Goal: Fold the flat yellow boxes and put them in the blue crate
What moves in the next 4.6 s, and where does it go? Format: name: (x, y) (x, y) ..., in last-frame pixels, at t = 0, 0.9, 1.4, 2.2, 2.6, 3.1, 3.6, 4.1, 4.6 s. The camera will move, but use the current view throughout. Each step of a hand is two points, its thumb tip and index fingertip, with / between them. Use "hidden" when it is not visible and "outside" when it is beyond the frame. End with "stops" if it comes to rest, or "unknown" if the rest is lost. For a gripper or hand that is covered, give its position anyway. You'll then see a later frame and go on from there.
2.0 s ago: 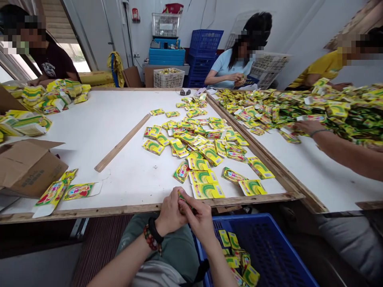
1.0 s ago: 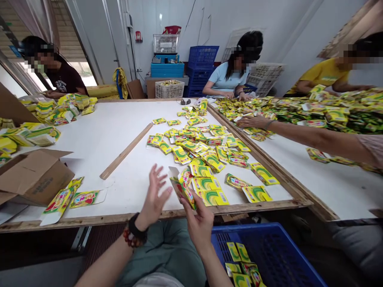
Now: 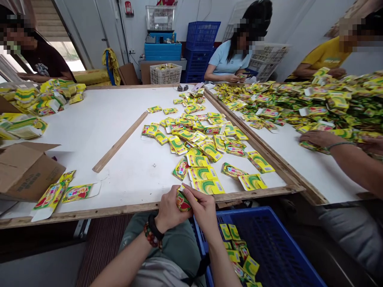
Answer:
small yellow box: (197, 159) (199, 160) (186, 191) (185, 199) (185, 201) hidden hidden hidden hidden
small yellow box: (181, 168) (181, 168) (181, 168) (181, 168) (181, 168) (173, 167) (183, 202) (182, 201) (235, 234)
left hand: (192, 206)/(183, 189) (191, 157)/(200, 158) (192, 196)/(182, 174) (191, 205)/(185, 184) (192, 207)/(190, 186) (176, 177)/(172, 165) (185, 211)/(180, 190) (188, 209)/(182, 187) (204, 203)/(204, 186)
right hand: (183, 190)/(180, 183) (218, 196)/(216, 184) (184, 201)/(182, 185) (188, 192)/(186, 182) (188, 201)/(183, 189) (207, 208)/(205, 197) (187, 193)/(182, 184) (183, 196)/(179, 187) (232, 220)/(231, 210)

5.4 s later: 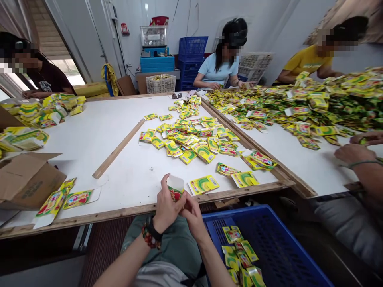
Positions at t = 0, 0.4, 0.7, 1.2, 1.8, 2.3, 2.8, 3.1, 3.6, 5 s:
small yellow box: (175, 190) (184, 203) (183, 201) (189, 200) hidden hidden hidden hidden hidden hidden
small yellow box: (203, 185) (203, 185) (203, 185) (203, 185) (197, 185) (187, 197) (188, 200) (184, 197) hidden hidden
small yellow box: (245, 179) (245, 179) (245, 179) (245, 179) (245, 179) (245, 179) (245, 179) (245, 179) (245, 177) (197, 196)
left hand: (184, 192)/(169, 175) (189, 207)/(182, 194) (190, 208)/(183, 193) (194, 212)/(192, 194) (194, 176)/(194, 181) (193, 204)/(183, 184) (195, 210)/(190, 194) (192, 206)/(188, 195) (200, 202)/(204, 200) (203, 204)/(196, 189)
right hand: (180, 204)/(176, 190) (184, 195)/(180, 189) (182, 194)/(179, 187) (193, 205)/(189, 192) (199, 190)/(194, 173) (195, 192)/(185, 188) (190, 195)/(187, 187) (183, 201)/(178, 188) (234, 180)/(242, 171) (196, 188)/(191, 182)

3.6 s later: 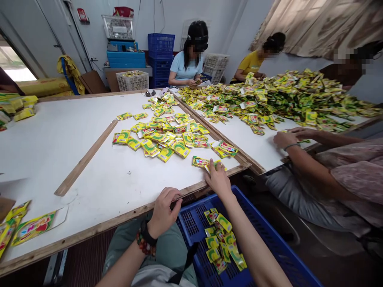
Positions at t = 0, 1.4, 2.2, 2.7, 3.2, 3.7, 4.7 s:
small yellow box: (216, 167) (176, 193) hidden hidden hidden hidden hidden
small yellow box: hidden (196, 164) (198, 163) (177, 186) (169, 197) (168, 192) hidden
left hand: (179, 199)/(182, 196) (183, 200)/(175, 186) (180, 197)/(179, 190) (186, 199)/(172, 171) (177, 201)/(169, 184) (176, 199)/(168, 183) (186, 206)/(177, 178)
right hand: (208, 172)/(213, 162) (173, 186)/(169, 181) (209, 183)/(202, 165) (181, 196)/(173, 178) (170, 195)/(165, 184) (166, 193)/(163, 182) (195, 192)/(194, 188)

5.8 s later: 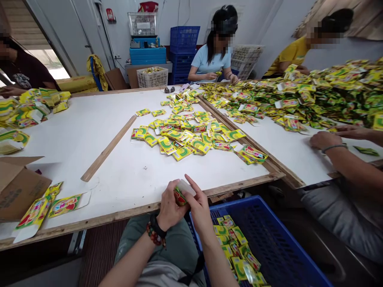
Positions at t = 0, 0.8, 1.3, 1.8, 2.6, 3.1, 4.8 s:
wooden stick: (109, 148) (109, 148) (109, 148) (109, 148) (120, 140) (113, 149) (160, 96)
small yellow box: (254, 153) (254, 153) (254, 153) (254, 153) (224, 159) (206, 169) hidden
left hand: (186, 198)/(178, 181) (191, 201)/(184, 184) (192, 205)/(184, 184) (146, 157)/(146, 150) (119, 146)/(116, 146) (114, 158)/(116, 160) (151, 104)/(151, 103)
right hand: (182, 189)/(183, 175) (183, 188)/(181, 181) (185, 198)/(178, 186) (212, 162)/(212, 154) (192, 162)/(191, 154) (140, 178)/(142, 163) (187, 95)/(190, 94)

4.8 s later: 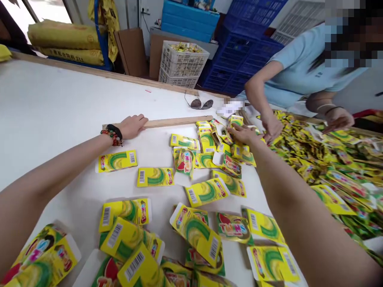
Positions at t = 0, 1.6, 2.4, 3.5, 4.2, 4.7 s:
wooden stick: (168, 122) (77, 181) hidden hidden hidden hidden
pile of flat yellow boxes: (200, 203) outside outside stops
left hand: (145, 127)/(147, 123) (57, 199)/(64, 185) outside unknown

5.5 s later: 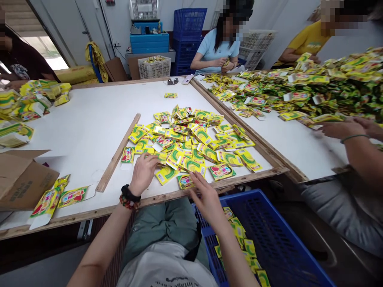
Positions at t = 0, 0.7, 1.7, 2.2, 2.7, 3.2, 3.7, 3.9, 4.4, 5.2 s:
small yellow box: (157, 161) (171, 182) (180, 188) (181, 191) (187, 199) hidden hidden hidden hidden hidden
small yellow box: (193, 166) (193, 166) (193, 166) (193, 166) (193, 166) (190, 163) (183, 181) (183, 184) (183, 185) (215, 196)
left hand: (157, 163)/(163, 164) (181, 187)/(164, 169) (187, 191)/(177, 175) (174, 190)/(178, 179) (178, 195)/(185, 183) (180, 180)/(179, 172) (192, 190)/(179, 174) (187, 189)/(179, 175) (188, 193)/(181, 176) (175, 171)/(169, 156)
right hand: (191, 188)/(189, 172) (178, 186)/(173, 187) (177, 182)/(173, 174) (186, 181)/(185, 171) (195, 187)/(193, 177) (189, 170)/(189, 154) (190, 180)/(177, 177) (185, 178)/(178, 178) (180, 187)/(177, 177) (210, 197)/(207, 187)

